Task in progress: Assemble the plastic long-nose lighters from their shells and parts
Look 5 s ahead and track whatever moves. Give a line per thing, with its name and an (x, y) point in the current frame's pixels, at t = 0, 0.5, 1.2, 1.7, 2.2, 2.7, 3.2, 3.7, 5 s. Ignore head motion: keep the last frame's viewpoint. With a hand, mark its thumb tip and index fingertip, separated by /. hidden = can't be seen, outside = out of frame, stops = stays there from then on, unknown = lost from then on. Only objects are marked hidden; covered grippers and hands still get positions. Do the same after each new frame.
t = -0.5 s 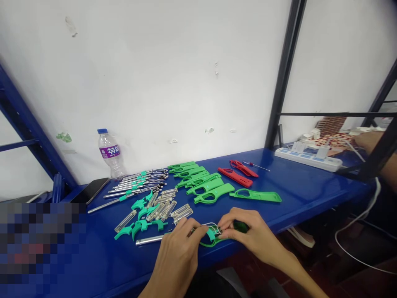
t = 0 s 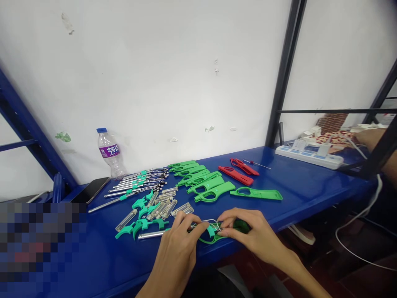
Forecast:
left hand: (191, 228)/(209, 225) (191, 227)/(209, 225) (198, 230)/(212, 225) (209, 232)/(213, 227) (213, 234)/(213, 231) (213, 233)/(213, 231) (207, 232)/(210, 232) (210, 232)/(213, 233) (204, 243)/(210, 241)
right hand: (218, 232)/(217, 224) (219, 230)/(219, 223) (219, 234)/(222, 234) (219, 237)/(230, 241) (220, 231)/(228, 237) (220, 226)/(223, 233) (221, 226)/(220, 231) (221, 221)/(218, 226) (226, 240)/(224, 242)

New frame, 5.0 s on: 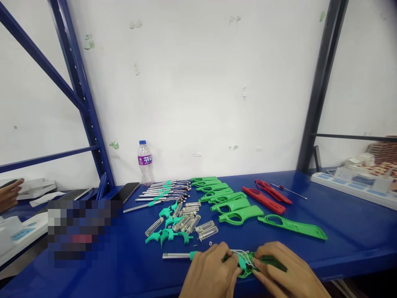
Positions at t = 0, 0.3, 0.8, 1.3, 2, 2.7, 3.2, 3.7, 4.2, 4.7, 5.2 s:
green lighter shell with metal nozzle and teal trigger: (239, 260) (230, 259) stops
clear plastic fuel tank: (208, 233) (208, 233) (208, 233) (208, 233) (208, 233) (208, 232) (236, 199) (244, 194) (242, 196) (222, 209) (208, 223)
tiny white plastic ring: (211, 243) (211, 243) (211, 243) (211, 243) (211, 243) (211, 243) (211, 243) hidden hidden hidden (195, 218)
left hand: (229, 268)/(237, 267) (211, 248)/(220, 255) (198, 237)/(204, 243) (190, 233)/(197, 225) (193, 235)/(195, 242) (194, 234)/(199, 236) (204, 239)/(211, 242) (210, 242)/(217, 243) (207, 243)/(213, 247) (194, 219)/(202, 225) (195, 215)/(192, 212)
right hand: (258, 270)/(255, 272) (257, 271)/(253, 266) (286, 224)/(282, 221) (281, 227)/(275, 214) (281, 227)/(279, 219) (213, 233)/(212, 231) (244, 197)/(242, 205) (249, 196)/(239, 195) (247, 199)/(237, 198) (229, 212)/(216, 200) (210, 226)/(209, 222)

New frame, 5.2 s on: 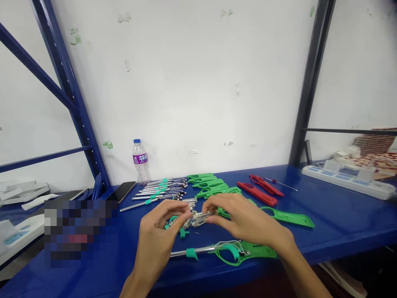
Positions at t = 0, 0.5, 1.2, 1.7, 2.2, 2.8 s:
clear plastic fuel tank: (203, 218) (199, 207) (196, 208) (184, 211) (173, 220) (177, 214)
tiny white plastic ring: (190, 214) (185, 205) hidden hidden hidden hidden
left hand: (190, 211)/(187, 208) (184, 205)/(184, 203) (177, 206)/(177, 209) (164, 208)/(165, 218) (151, 212)/(152, 235) (159, 203)/(152, 226)
right hand: (205, 220)/(204, 217) (204, 212)/(198, 206) (201, 217)/(192, 206) (197, 217)/(178, 205) (186, 227)/(169, 215) (186, 217)/(171, 206)

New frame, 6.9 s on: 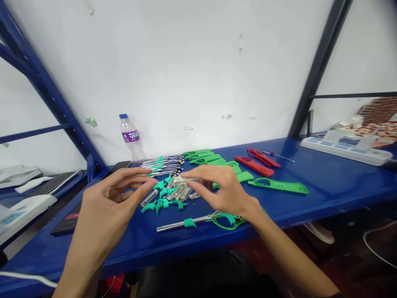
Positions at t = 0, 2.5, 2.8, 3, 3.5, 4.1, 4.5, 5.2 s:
clear plastic fuel tank: (187, 180) (175, 183) (176, 186) (173, 186) (172, 187) (178, 182) (196, 173) (209, 159)
right hand: (188, 184)/(179, 179) (182, 188)/(170, 181) (184, 191)/(169, 183) (183, 191)/(166, 182) (181, 195)/(164, 186) (186, 188)/(172, 181) (205, 175)/(191, 172) (215, 162)/(206, 160)

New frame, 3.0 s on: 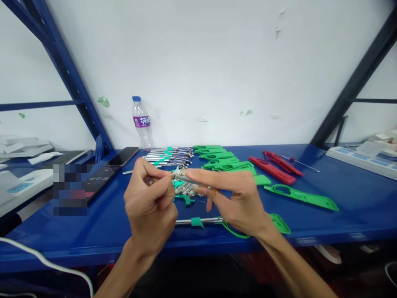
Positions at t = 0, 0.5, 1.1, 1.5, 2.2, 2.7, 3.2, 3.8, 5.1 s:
green lighter shell with metal nozzle and teal trigger: (223, 222) (223, 222) (223, 222) (223, 222) (221, 218) (214, 220) (212, 220) (216, 219) (216, 221)
clear plastic fuel tank: (188, 180) (187, 180) (195, 176) (218, 169) (234, 154) (231, 160) (231, 163) (244, 169) (235, 208)
left hand: (161, 194)/(159, 213) (162, 182)/(155, 216) (170, 173)/(174, 184) (202, 177)/(195, 173) (207, 216)/(216, 218) (209, 211)/(217, 209) (220, 207)/(224, 214) (214, 201)/(223, 204) (216, 207)/(224, 210)
right hand: (198, 187)/(183, 174) (196, 191)/(180, 179) (203, 184)/(189, 173) (229, 172)/(213, 166) (242, 159)/(230, 155) (239, 164)/(227, 163) (237, 163)/(225, 163) (249, 163)/(238, 166) (239, 205)/(231, 207)

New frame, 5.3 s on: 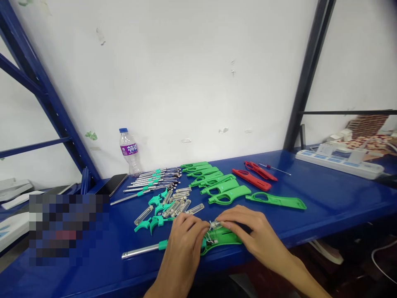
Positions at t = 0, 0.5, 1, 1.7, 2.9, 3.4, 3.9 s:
green lighter shell with metal nozzle and teal trigger: (203, 241) (205, 242) (206, 242) (207, 243) (206, 243) (197, 244) (196, 247)
clear plastic fuel tank: (219, 224) (219, 224) (219, 226) (220, 225) (221, 227) (224, 223) (225, 232)
left hand: (203, 226)/(211, 226) (203, 226)/(211, 225) (203, 230)/(213, 232) (203, 229)/(210, 232) (204, 228)/(213, 232) (195, 256)/(196, 237) (191, 258)/(192, 242)
right hand: (222, 222)/(214, 225) (224, 220)/(215, 223) (224, 224)/(216, 227) (227, 224)/(217, 226) (225, 226)/(217, 229) (221, 228)/(217, 225) (220, 238)/(218, 235)

